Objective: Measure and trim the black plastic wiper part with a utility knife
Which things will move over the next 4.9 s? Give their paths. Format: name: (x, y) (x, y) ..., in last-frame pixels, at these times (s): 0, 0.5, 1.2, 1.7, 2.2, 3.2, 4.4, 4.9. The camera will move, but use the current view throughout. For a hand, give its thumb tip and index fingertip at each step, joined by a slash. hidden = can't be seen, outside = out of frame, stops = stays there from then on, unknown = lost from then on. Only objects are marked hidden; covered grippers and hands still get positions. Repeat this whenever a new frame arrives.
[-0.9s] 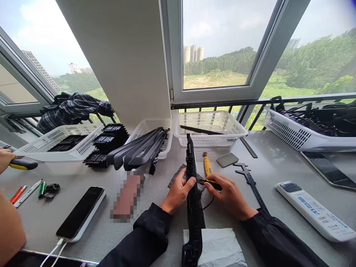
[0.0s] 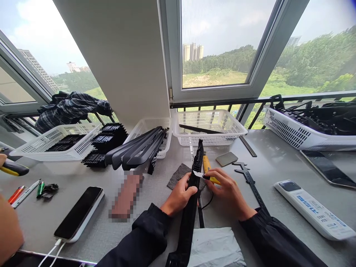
long black plastic wiper part: (192, 194) (191, 195) (194, 196) (193, 196) (194, 195) (194, 195) (203, 199) (216, 179)
yellow utility knife: (210, 178) (210, 180) (217, 179) (217, 178) (217, 179) (215, 181) stops
left hand: (199, 188)/(199, 178) (199, 184)/(198, 179) (202, 188)/(203, 184) (202, 186)/(201, 183) (201, 185)/(200, 183) (195, 177)/(195, 189) (186, 172)/(190, 181) (183, 173)/(190, 176)
right hand: (207, 178)/(204, 178) (207, 180)/(203, 180) (212, 177)/(208, 177) (213, 177)/(209, 178) (212, 178)/(208, 179) (211, 180)/(208, 181) (212, 182)/(209, 184) (215, 179)/(212, 179)

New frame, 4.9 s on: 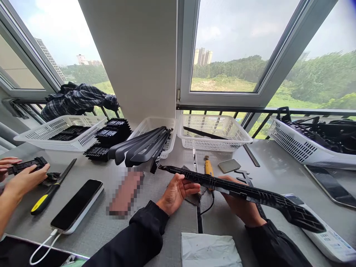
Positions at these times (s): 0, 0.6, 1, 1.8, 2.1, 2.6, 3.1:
long black plastic wiper part: (218, 184) (205, 176) (207, 178) (209, 181) (208, 181) (210, 182) (210, 185)
left hand: (186, 175)/(192, 178) (194, 176)/(190, 178) (200, 181)/(193, 179) (203, 187)/(193, 183) (203, 187)/(193, 183) (204, 191)/(193, 186) (204, 197)/(199, 189)
right hand: (218, 184)/(214, 184) (213, 187)/(209, 188) (211, 186)/(207, 189) (212, 185)/(208, 186) (211, 186)/(207, 186) (210, 190)/(209, 196) (212, 191)/(217, 200)

